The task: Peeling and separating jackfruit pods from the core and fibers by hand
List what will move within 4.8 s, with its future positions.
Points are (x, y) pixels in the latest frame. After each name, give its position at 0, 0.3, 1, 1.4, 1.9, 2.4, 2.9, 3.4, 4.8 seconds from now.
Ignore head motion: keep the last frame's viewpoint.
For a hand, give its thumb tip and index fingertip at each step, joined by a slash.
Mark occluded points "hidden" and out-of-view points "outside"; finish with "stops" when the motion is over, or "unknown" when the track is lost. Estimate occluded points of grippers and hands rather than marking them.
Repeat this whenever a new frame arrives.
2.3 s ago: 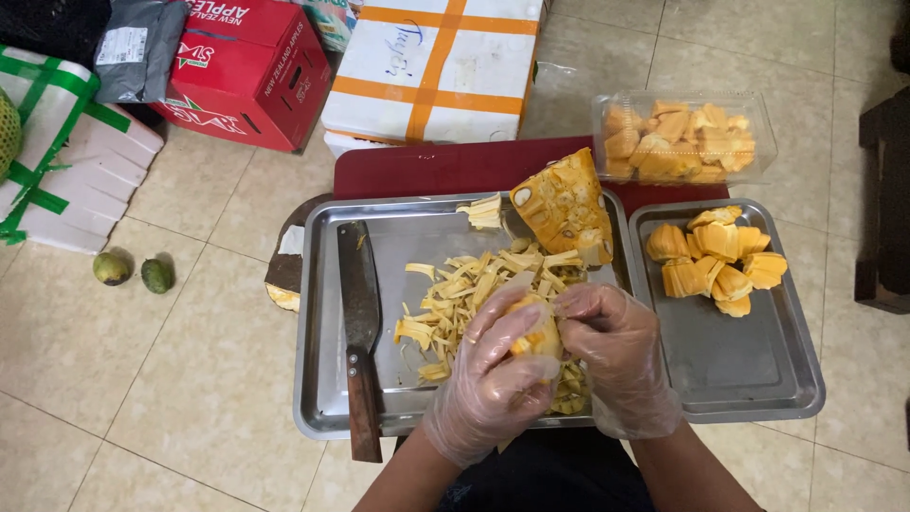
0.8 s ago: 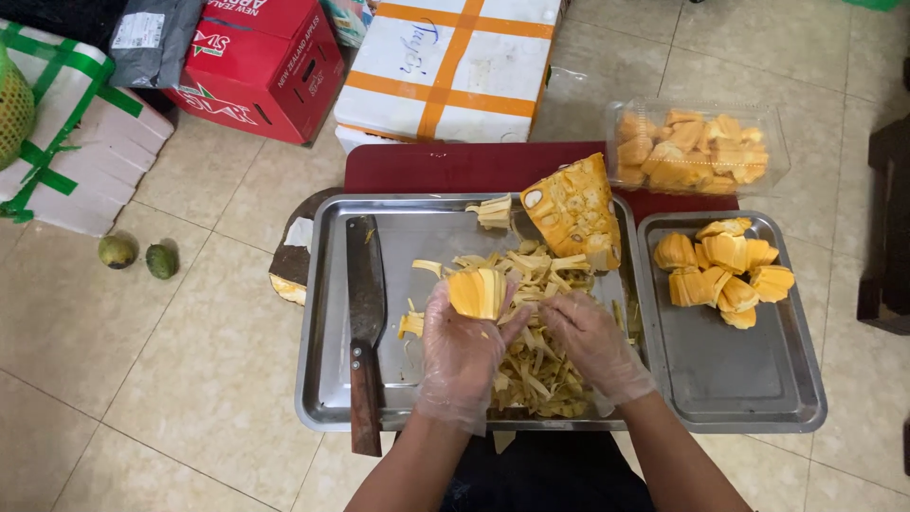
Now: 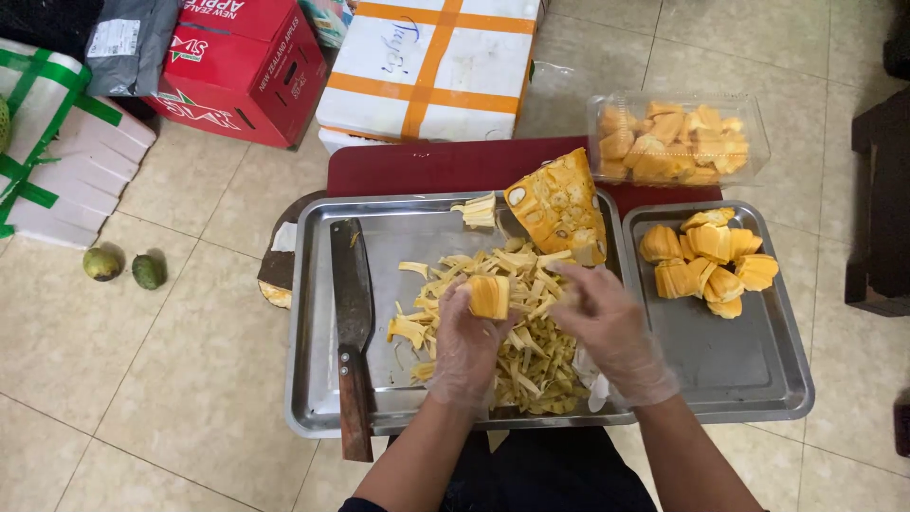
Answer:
large yellow jackfruit pod: (488, 296) (492, 303) (771, 312) (767, 324) stops
jackfruit piece wrapped in pale fibers: (478, 212) (478, 212) (478, 212) (478, 212) (478, 212) (478, 212) (478, 212) (475, 213) (438, 321)
left hand: (466, 288)/(463, 278) (497, 306)/(455, 277) (440, 276)/(458, 271) (411, 291)/(426, 280) (393, 308)/(398, 289) (383, 326)/(376, 307) (369, 344)/(367, 327) (355, 347)/(359, 330) (449, 350)/(400, 273)
right hand: (549, 304)/(559, 268) (483, 331)/(487, 277) (758, 323)/(805, 303) (776, 303)/(803, 297) (794, 296)/(801, 279) (538, 304)/(527, 280) (518, 237)/(509, 206) (496, 209)/(492, 206) (464, 327)/(457, 311)

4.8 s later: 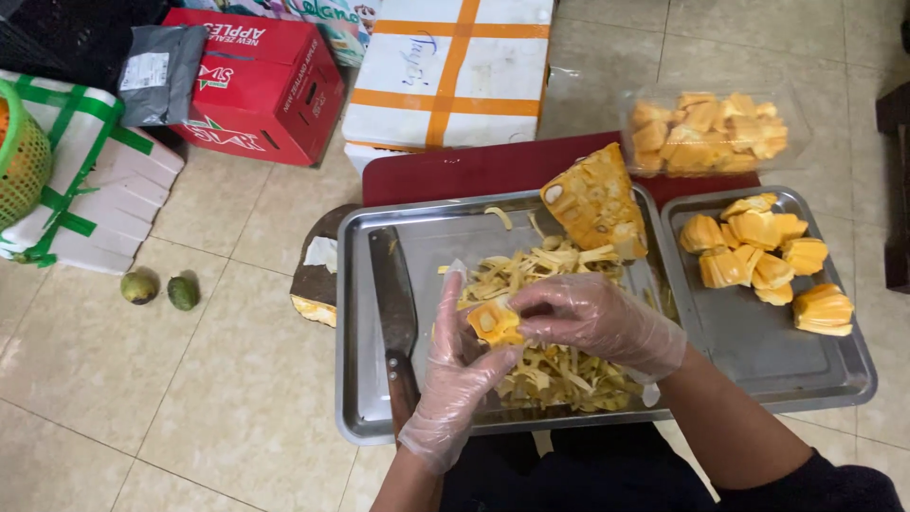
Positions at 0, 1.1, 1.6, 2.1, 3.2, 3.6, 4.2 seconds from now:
jackfruit piece wrapped in pale fibers: (495, 323) (541, 347) (543, 354) (546, 354) (541, 343) stops
left hand: (513, 350)/(453, 277) (554, 361)/(513, 274) (548, 374)/(515, 276) (549, 375)/(525, 274) (551, 367)/(541, 293) (555, 369)/(529, 284) (560, 364)/(558, 319)
right hand: (523, 327)/(514, 312) (571, 332)/(553, 321) (564, 352)/(556, 343) (571, 350)/(561, 348) (577, 332)/(568, 339) (565, 349)/(560, 339) (573, 332)/(566, 337)

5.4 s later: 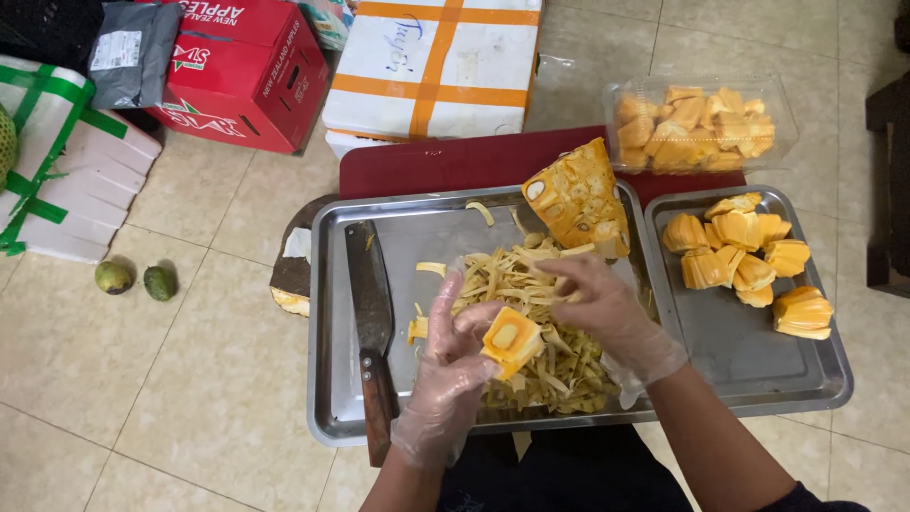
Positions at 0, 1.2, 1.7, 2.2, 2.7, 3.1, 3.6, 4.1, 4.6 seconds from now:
jackfruit piece wrapped in pale fibers: (510, 341) (495, 321) (496, 321) stops
left hand: (500, 368)/(460, 272) (508, 345)/(459, 274) (479, 336)/(445, 271) (500, 345)/(466, 273) (508, 346)/(486, 295) (507, 350)/(486, 297) (510, 351)/(486, 304) (512, 349)/(491, 301) (514, 346)/(492, 296)
right hand: (549, 309)/(532, 268) (517, 317)/(516, 317) (549, 288)/(557, 295) (526, 318)/(515, 310) (522, 336)/(512, 298) (515, 338)/(510, 294) (515, 337)/(504, 298) (515, 336)/(509, 297) (518, 336)/(514, 295)

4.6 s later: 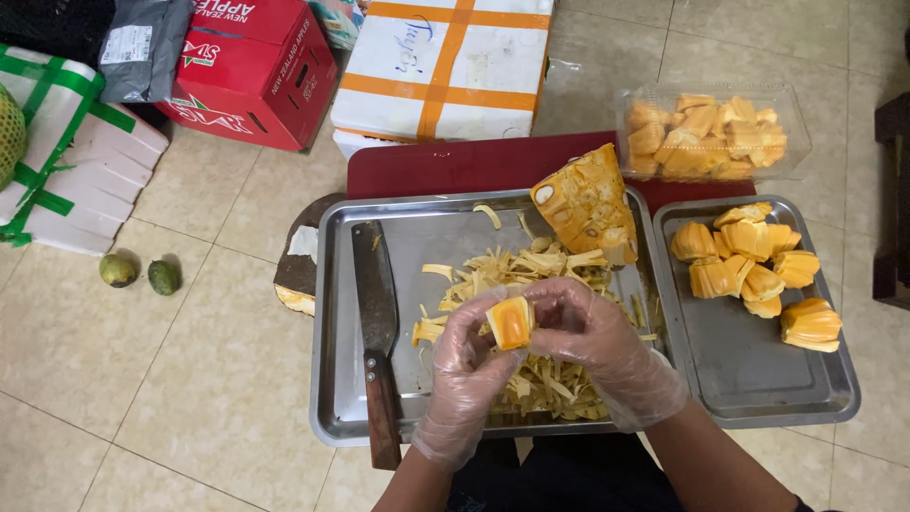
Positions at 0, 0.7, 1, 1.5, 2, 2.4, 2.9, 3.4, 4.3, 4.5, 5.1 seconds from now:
jackfruit piece wrapped in pale fibers: (510, 323) (514, 322) (505, 318) (506, 313) (490, 326) (489, 325) (498, 334) (504, 339) (499, 344) stops
left hand: (522, 350)/(501, 300) (520, 356)/(499, 301) (503, 357)/(485, 294) (506, 346)/(498, 301) (512, 355)/(486, 301) (504, 356)/(481, 297) (461, 327)/(494, 304) (501, 347)/(499, 311) (498, 344)/(496, 325) stops
right hand: (526, 341)/(522, 300) (542, 327)/(533, 296) (537, 315)/(522, 288) (536, 313)/(519, 291) (504, 325)/(499, 303) (512, 337)/(505, 323) (501, 358)/(503, 316) (520, 352)/(510, 314) (524, 354)/(512, 330) (537, 345)/(529, 346) (519, 356)/(520, 347)

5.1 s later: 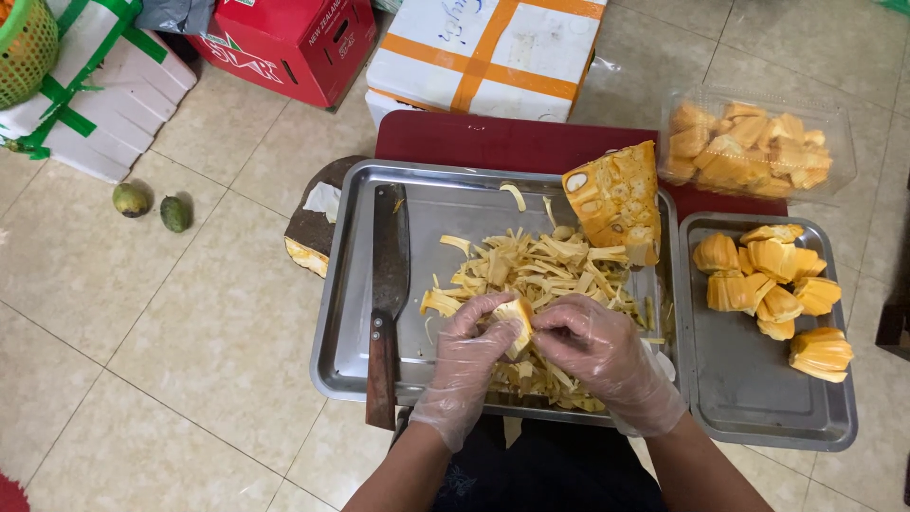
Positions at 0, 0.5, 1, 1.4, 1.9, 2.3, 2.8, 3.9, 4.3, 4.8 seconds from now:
jackfruit piece wrapped in pale fibers: (513, 324) (518, 328) (521, 333) (510, 352) (523, 371) (528, 371) (529, 365) (507, 329) (529, 325) (535, 321)
small yellow jackfruit pod: hidden hidden (539, 328) (560, 332) (560, 318) (545, 323) (551, 315) (817, 290) (773, 302) (781, 300)
left hand: (516, 323)/(515, 300) (520, 326)/(517, 305) (521, 332)/(519, 310) (504, 344)/(517, 320) (544, 345)/(546, 332) (551, 348)/(553, 341) (553, 344)/(552, 332) (490, 315)/(510, 301) (518, 334)/(526, 298) (530, 333)/(517, 275)
right hand: (533, 334)/(536, 326) (544, 334)/(540, 332) (557, 339)/(551, 335) (581, 333)/(576, 332) (583, 330)/(572, 326) (567, 331)/(559, 329) (570, 323)/(565, 319) (810, 276)/(817, 280) (768, 303)/(767, 297) (731, 299)/(715, 269)

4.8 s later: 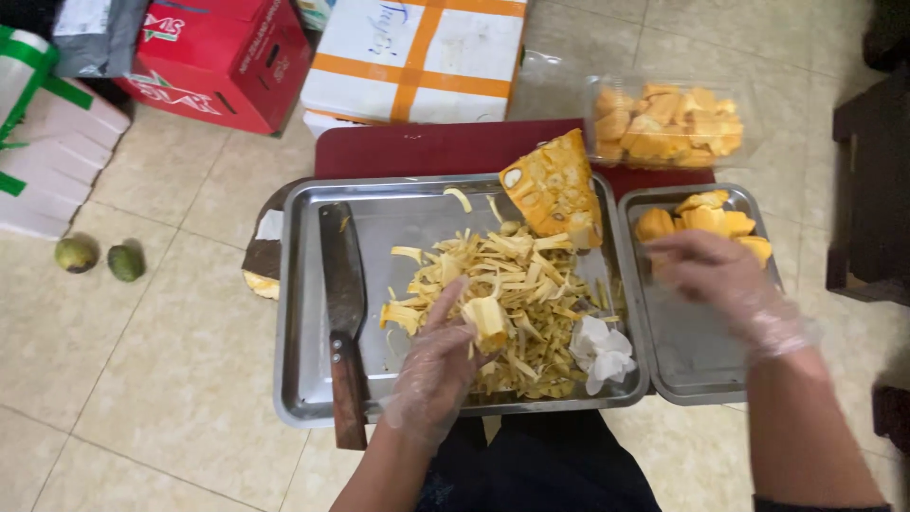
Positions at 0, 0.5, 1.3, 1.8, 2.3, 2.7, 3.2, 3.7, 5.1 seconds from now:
jackfruit piece wrapped in pale fibers: (485, 320) (471, 320) (477, 316) (479, 323) (481, 327) (481, 326) (484, 328) (492, 326) (505, 344)
left hand: (479, 333)/(464, 277) (474, 327)/(473, 295) (471, 338)/(471, 293) (469, 325)/(484, 307) (476, 328)/(484, 313) (471, 323)/(484, 307) (467, 327)/(480, 309) (489, 323)/(487, 316) (503, 345)/(501, 337)
right hand: (661, 271)/(645, 245) (486, 339)/(490, 332) (513, 308)/(507, 303) (496, 333)/(474, 302) (507, 328)/(479, 298) (504, 324)/(495, 318) (536, 296)/(527, 290) (511, 316)/(513, 301) (526, 324)/(506, 318)

